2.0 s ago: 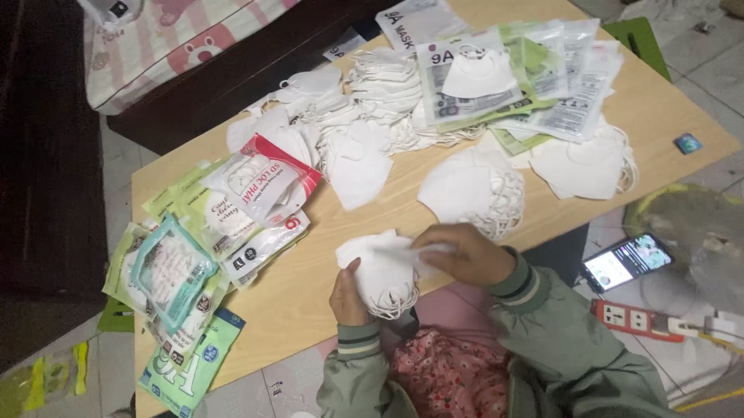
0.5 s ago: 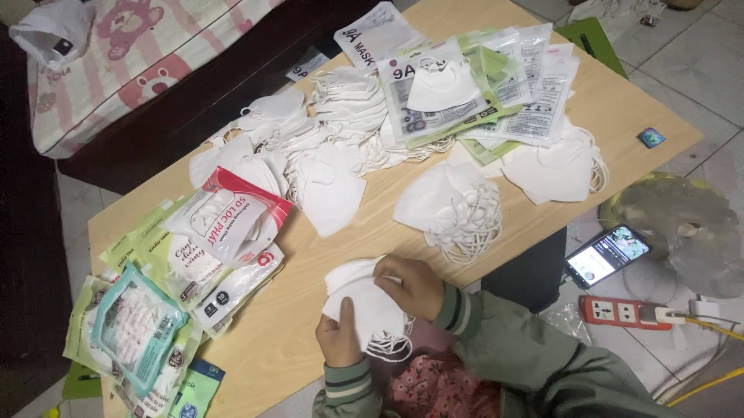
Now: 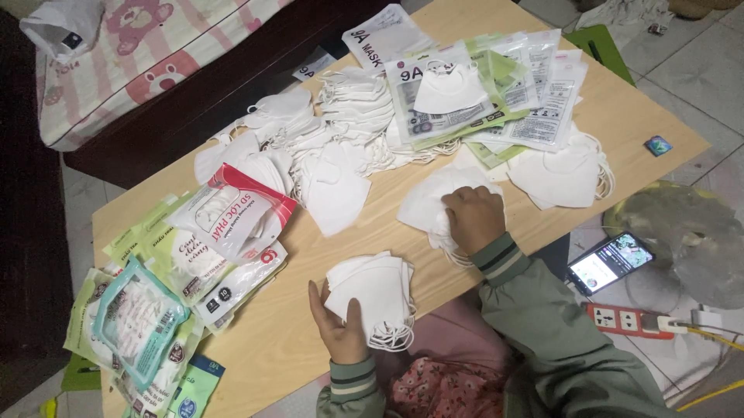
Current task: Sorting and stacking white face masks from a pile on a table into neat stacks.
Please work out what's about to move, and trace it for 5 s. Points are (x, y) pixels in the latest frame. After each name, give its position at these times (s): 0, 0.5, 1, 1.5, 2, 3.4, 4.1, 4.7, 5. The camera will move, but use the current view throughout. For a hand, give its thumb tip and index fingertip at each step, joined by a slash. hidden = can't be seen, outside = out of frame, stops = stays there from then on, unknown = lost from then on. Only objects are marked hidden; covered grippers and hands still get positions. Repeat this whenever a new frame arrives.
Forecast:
white face mask: (442, 202) (371, 287) (367, 291) (368, 293) hidden hidden hidden hidden hidden
white face mask: hidden (455, 202) (453, 200) (450, 203) (404, 260) hidden hidden hidden hidden
white face mask: hidden hidden hidden hidden hidden (455, 208) (455, 210) (453, 210) (405, 262)
left hand: (352, 301)/(311, 285) (339, 301)/(353, 308) (350, 300)/(308, 289) (352, 300)/(353, 290) (347, 305)/(359, 303) (348, 301)/(347, 294) stops
right hand: (452, 209)/(444, 203) (379, 290)/(398, 298) (444, 220)/(453, 227) (446, 222)/(444, 223) (377, 308)/(387, 311) (420, 251)/(415, 263) (452, 230)/(447, 224) (467, 213)/(464, 212) (424, 250)/(422, 251)

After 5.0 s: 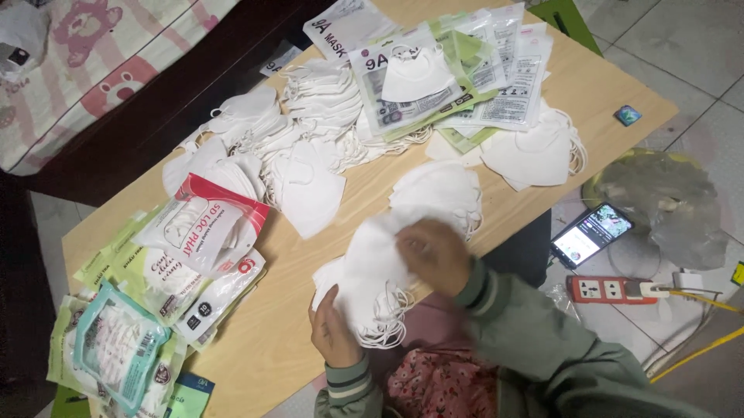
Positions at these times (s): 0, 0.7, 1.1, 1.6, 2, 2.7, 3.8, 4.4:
white face mask: (379, 258) (365, 290) (370, 292) hidden hidden hidden hidden hidden
white face mask: hidden (415, 248) (425, 256) (360, 301) (361, 293) (368, 293) hidden hidden
white face mask: hidden hidden hidden (439, 198) (430, 191) (429, 196) (370, 293) (371, 293)
left hand: (330, 306)/(332, 289) (332, 299)/(328, 294) (337, 296)/(337, 306) (346, 306)/(341, 298) (335, 298)/(332, 299) (340, 298)/(337, 291) (342, 301)/(335, 295) (341, 300)/(341, 289)
right hand: (400, 242)/(398, 243) (422, 260)/(432, 224) (441, 247)/(431, 240) (347, 273)/(347, 275) (421, 214)/(426, 198) (442, 207)/(449, 183) (393, 257)/(389, 253) (436, 213)/(450, 182)

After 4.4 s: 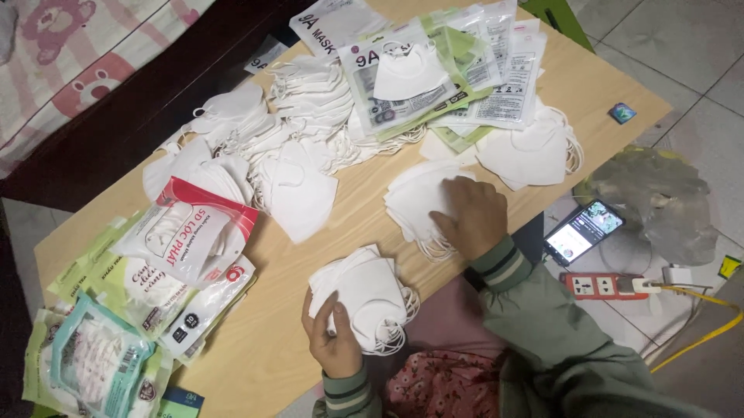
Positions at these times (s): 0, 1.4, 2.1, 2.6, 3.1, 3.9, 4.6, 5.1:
stack of white face masks: (362, 296) (356, 299) hidden hidden (360, 295) (364, 280) stops
white face mask: (425, 200) (361, 299) hidden hidden hidden hidden hidden hidden
white face mask: hidden (405, 251) (390, 287) (382, 294) (368, 301) (370, 275) hidden hidden
white face mask: hidden hidden (449, 201) (449, 201) (449, 201) (427, 206) (401, 238) (367, 276)
right hand: (434, 215)/(447, 183) (415, 261)/(419, 225) (393, 266)/(387, 257) (384, 275)/(378, 271) (378, 282)/(375, 267) (440, 210)/(444, 182) (423, 225)/(420, 219) (444, 204)/(458, 170)

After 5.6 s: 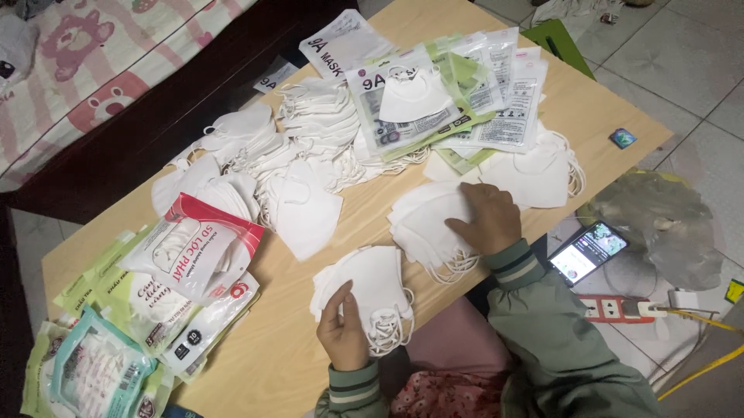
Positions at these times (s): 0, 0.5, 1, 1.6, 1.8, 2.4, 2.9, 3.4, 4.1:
white face mask: (435, 223) (438, 226) (462, 215) (429, 244) (380, 286) (377, 289) hidden hidden hidden
white face mask: hidden hidden hidden hidden (428, 217) (424, 228) (418, 254) (379, 286) hidden
white face mask: hidden hidden hidden hidden hidden hidden hidden (421, 222) (405, 250)
right hand: (449, 222)/(460, 189) (456, 212)/(464, 202) (470, 208)/(465, 183) (437, 233)/(434, 218) (400, 262)/(414, 270) (436, 219)/(444, 194) (437, 228)/(435, 222) (428, 229)/(435, 206) (434, 238)/(435, 230)

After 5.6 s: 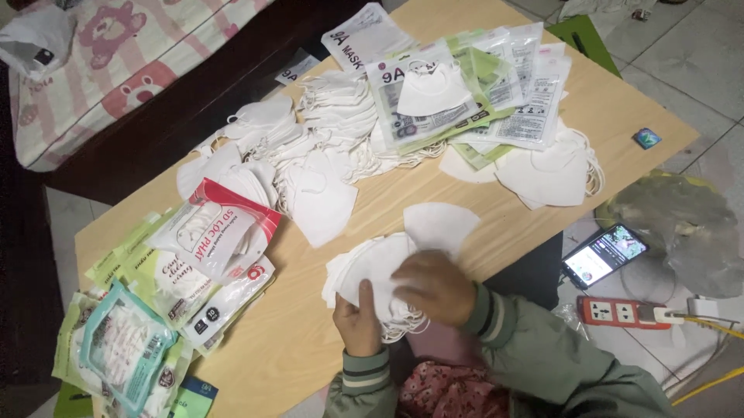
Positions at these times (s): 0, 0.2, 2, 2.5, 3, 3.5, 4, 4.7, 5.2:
stack of white face masks: (374, 282) (379, 281) (413, 191) stops
white face mask: (441, 229) (432, 224) (358, 291) (394, 273) (382, 272) hidden hidden hidden hidden
white face mask: hidden hidden hidden (433, 182) (425, 197) (373, 277) (372, 280) hidden hidden
white face mask: hidden hidden hidden hidden hidden (426, 183) (429, 184) (370, 278) (370, 275)
left hand: (362, 284)/(355, 269) (359, 282)/(354, 268) (327, 304)/(311, 296) (365, 282)/(339, 272) (350, 287)/(351, 278) (350, 293)/(348, 290) (351, 293)/(343, 279) (346, 290)/(353, 282) (345, 292)/(318, 282)
right hand: (398, 285)/(395, 278) (429, 247)/(427, 226) (414, 220)/(397, 206) (436, 202)/(433, 194) (439, 223)/(430, 224) (398, 256)/(397, 250) (438, 212)/(434, 203) (408, 256)/(402, 252) (437, 207)/(432, 200)

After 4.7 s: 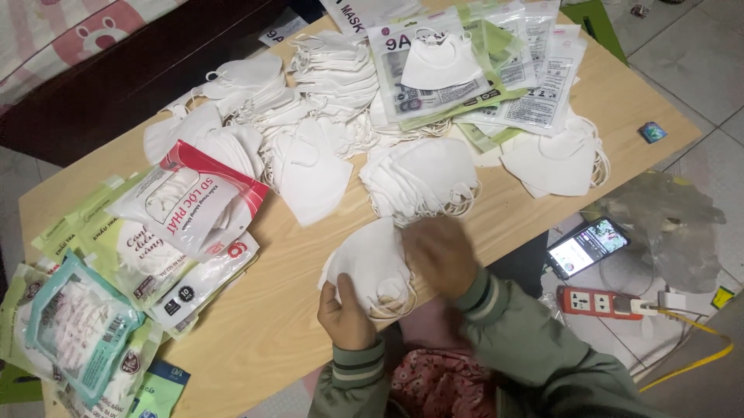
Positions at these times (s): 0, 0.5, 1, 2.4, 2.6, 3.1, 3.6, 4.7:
white face mask: (428, 172) (437, 167) (368, 258) hidden hidden hidden hidden hidden
white face mask: hidden hidden hidden (423, 170) (423, 167) (423, 175) (372, 267) hidden
white face mask: hidden hidden hidden hidden hidden hidden (425, 170) (368, 263)
left hand: (340, 277)/(346, 268) (339, 279)/(309, 267) (333, 282)/(340, 267) (343, 279)/(347, 268) (344, 279)/(331, 264) (346, 278)/(344, 265) (344, 280)/(334, 265) (335, 282)/(357, 292)
right hand: (413, 244)/(405, 240) (439, 194)/(435, 187) (382, 288)/(385, 300) (391, 267)/(383, 266) (409, 197)/(416, 171) (426, 198)/(419, 194) (396, 228)/(394, 220) (381, 295)/(377, 299)

